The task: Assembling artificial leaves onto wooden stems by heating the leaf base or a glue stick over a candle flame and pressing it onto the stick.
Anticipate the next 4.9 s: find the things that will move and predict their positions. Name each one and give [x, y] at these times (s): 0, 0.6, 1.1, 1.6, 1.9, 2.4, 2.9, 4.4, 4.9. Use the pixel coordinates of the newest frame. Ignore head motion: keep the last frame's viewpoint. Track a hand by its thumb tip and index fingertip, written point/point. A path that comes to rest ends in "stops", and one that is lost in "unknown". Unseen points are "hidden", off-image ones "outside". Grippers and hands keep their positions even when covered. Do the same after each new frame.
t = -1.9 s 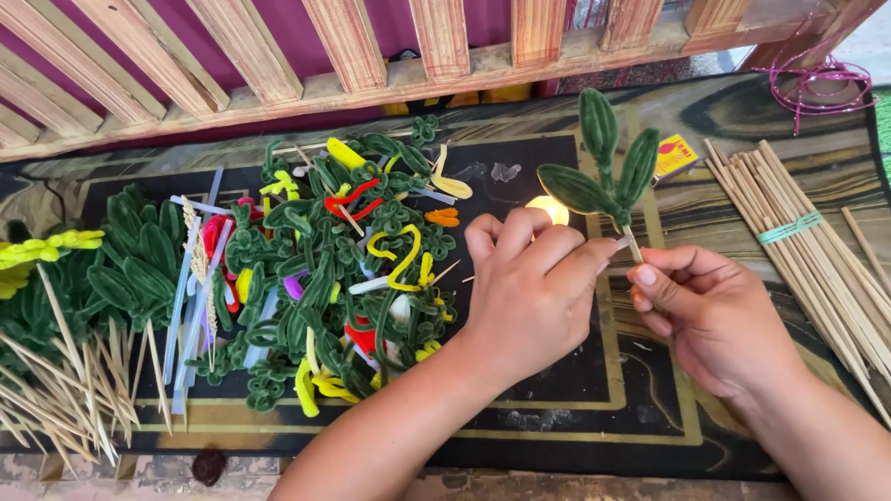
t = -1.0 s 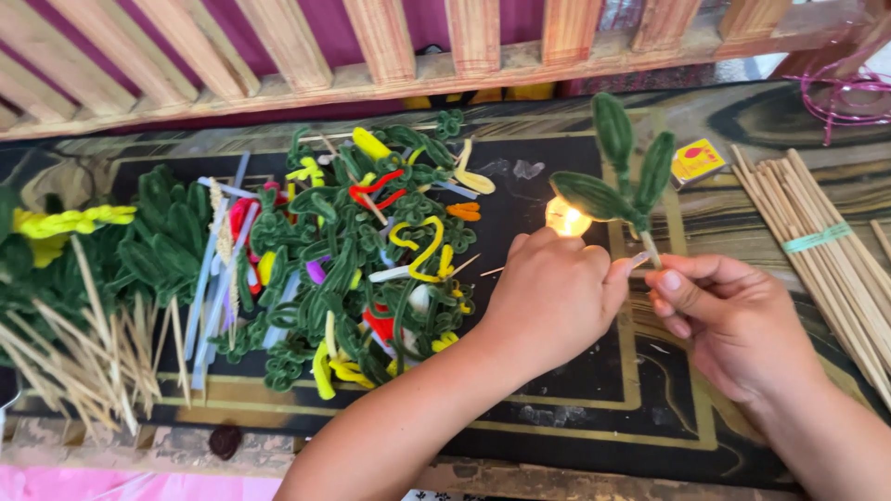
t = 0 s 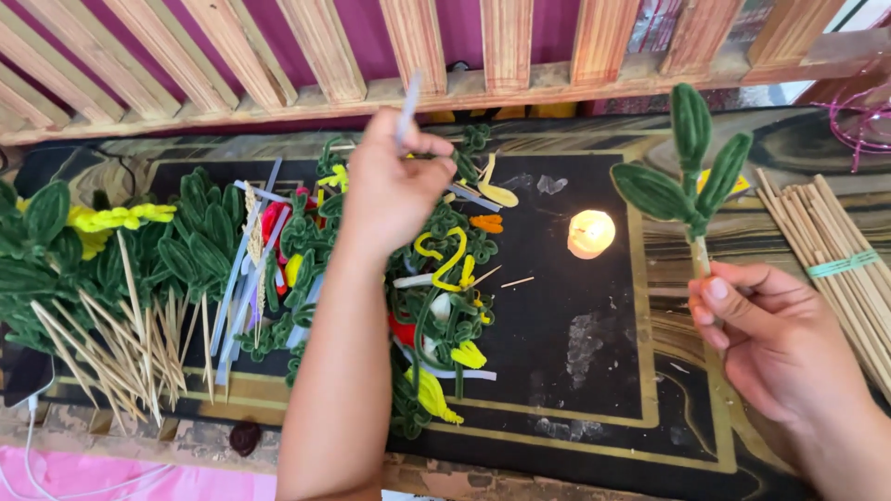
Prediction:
wooden stem with green pipe-cleaner leaves: [692, 216] [680, 218] [606, 280] [613, 307] [620, 311] [593, 346] [680, 268] [749, 209] [712, 208]
translucent glue stick: [408, 111] [484, 133] [601, 182] [649, 255] [656, 254] [621, 258] [516, 118] [579, 229] [570, 228]
green pipe-cleaner leaf: hidden [520, 185] [582, 256] [606, 292] [616, 297] [567, 337] [650, 277] [721, 202] [747, 185]
left hand: [444, 166]/[417, 150] [554, 219]/[497, 189] [602, 271]/[590, 237] [590, 296]/[611, 277] [601, 305]/[616, 277] [593, 319]/[580, 288] [511, 140]/[517, 171] [569, 227]/[574, 239] [569, 232]/[576, 235]
right hand: [713, 295]/[715, 279] [703, 295]/[706, 279] [650, 327]/[643, 317] [639, 334]/[628, 321] [635, 337]/[639, 327] [635, 369]/[640, 351] [704, 293]/[739, 268] [756, 250]/[777, 246] [722, 255]/[724, 245]

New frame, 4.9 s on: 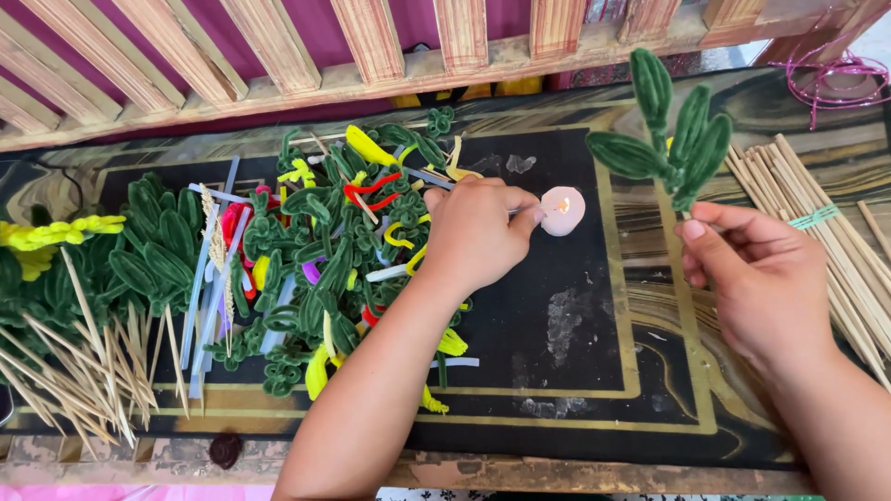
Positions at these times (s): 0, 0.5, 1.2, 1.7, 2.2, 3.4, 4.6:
wooden stem with green pipe-cleaner leaves: [675, 178] [644, 191] [632, 210] [630, 217] [722, 170] [686, 179] [654, 209]
translucent glue stick: [537, 210] [623, 225] [619, 243] [617, 251] [426, 127] [445, 128] [498, 162]
green pipe-cleaner leaf: [707, 153] [674, 171] [654, 187] [659, 194] [759, 144] [726, 159] [688, 183]
left hand: [536, 214]/[543, 216] [607, 237]/[606, 230] [598, 253]/[580, 268] [597, 251]/[565, 289] [444, 175]/[411, 173] [419, 159]/[427, 154] [501, 230]/[501, 216]
right hand: [687, 226]/[689, 215] [660, 246]/[663, 232] [651, 265]/[649, 244] [655, 271]/[655, 249] [729, 227]/[740, 210] [704, 232]/[707, 216] [678, 255]/[681, 240]

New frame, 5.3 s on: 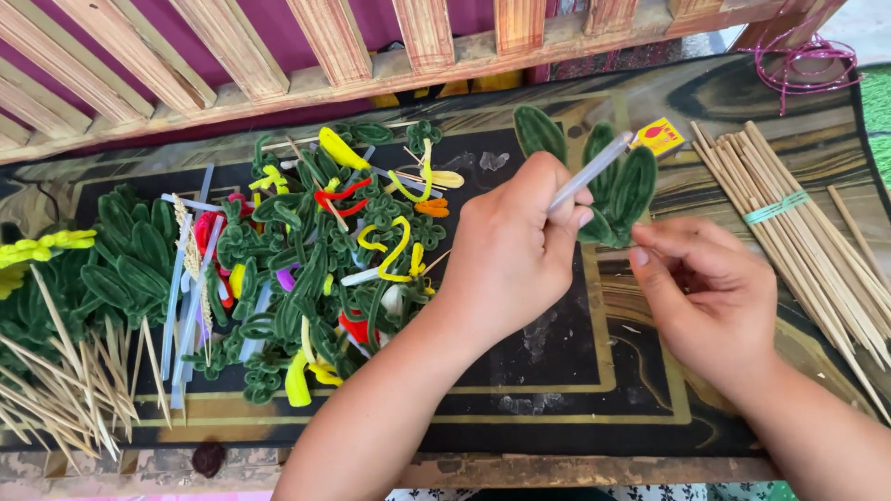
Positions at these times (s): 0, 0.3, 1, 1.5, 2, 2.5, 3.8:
wooden stem with green pipe-cleaner leaves: [617, 216] [617, 215] [649, 204] [654, 197] [652, 194] [662, 164] [731, 190]
translucent glue stick: [589, 171] [582, 172] [591, 226] [559, 206] [437, 89] [509, 176] [640, 312]
green pipe-cleaner leaf: [633, 186] [634, 185] [677, 169] [677, 164] [689, 163] [705, 136] [708, 167]
green pipe-cleaner leaf: [596, 227] [601, 226] [624, 236] [626, 222] [613, 217] [622, 168] [776, 186]
left hand: [579, 215]/[568, 211] [584, 207]/[583, 202] [591, 227]/[574, 258] [591, 216]/[554, 241] [433, 117]/[447, 144] [497, 175]/[513, 157] [632, 330]/[605, 338]
right hand: [635, 254]/[634, 236] [621, 258]/[634, 238] [664, 235]/[679, 227] [664, 229]/[677, 224] [668, 227]/[681, 217] [680, 214]/[681, 199] [712, 225]/[702, 246]

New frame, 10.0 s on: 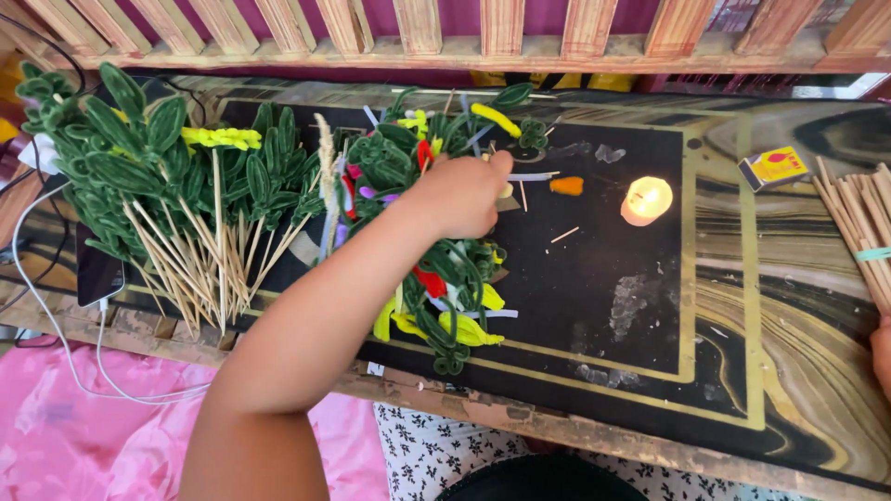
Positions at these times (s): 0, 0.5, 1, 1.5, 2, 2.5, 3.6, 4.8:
translucent glue stick: [529, 177] [582, 110] [572, 105] [556, 133] [633, 191] [645, 163] [624, 185] [623, 186]
bare wooden skewer: hidden hidden hidden hidden hidden outside [721, 305] [718, 305]
left hand: [495, 209]/[500, 183] [527, 136]/[551, 110] [515, 140]/[542, 118] [503, 167]/[521, 153] [618, 188]/[587, 209] [637, 169]/[637, 155] [620, 190]/[631, 178] [619, 191]/[628, 179]

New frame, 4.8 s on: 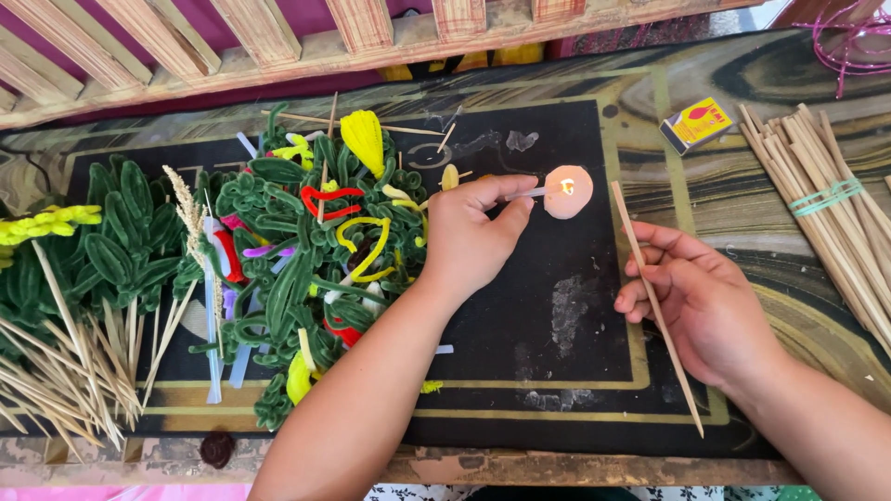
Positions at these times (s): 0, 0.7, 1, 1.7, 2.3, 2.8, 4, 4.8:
translucent glue stick: [530, 192] [531, 192] [531, 193] [569, 204] [574, 218] [569, 227] [224, 266] [332, 285]
bare wooden skewer: [657, 306] [657, 306] [657, 306] [648, 312] [647, 320] [645, 323] [663, 337] [623, 377]
left hand: [527, 199]/[535, 182] [527, 200]/[534, 183] [528, 200]/[535, 183] [547, 211]/[561, 200] [554, 231]/[564, 229] [549, 220]/[531, 240] [279, 319]/[225, 314] [355, 335]/[316, 329]
right hand: [645, 274]/[628, 232] [645, 271]/[628, 231] [644, 271]/[630, 231] [632, 283]/[614, 244] [631, 287]/[610, 249] [630, 294]/[609, 254] [646, 290]/[615, 269] [600, 340]/[570, 336]

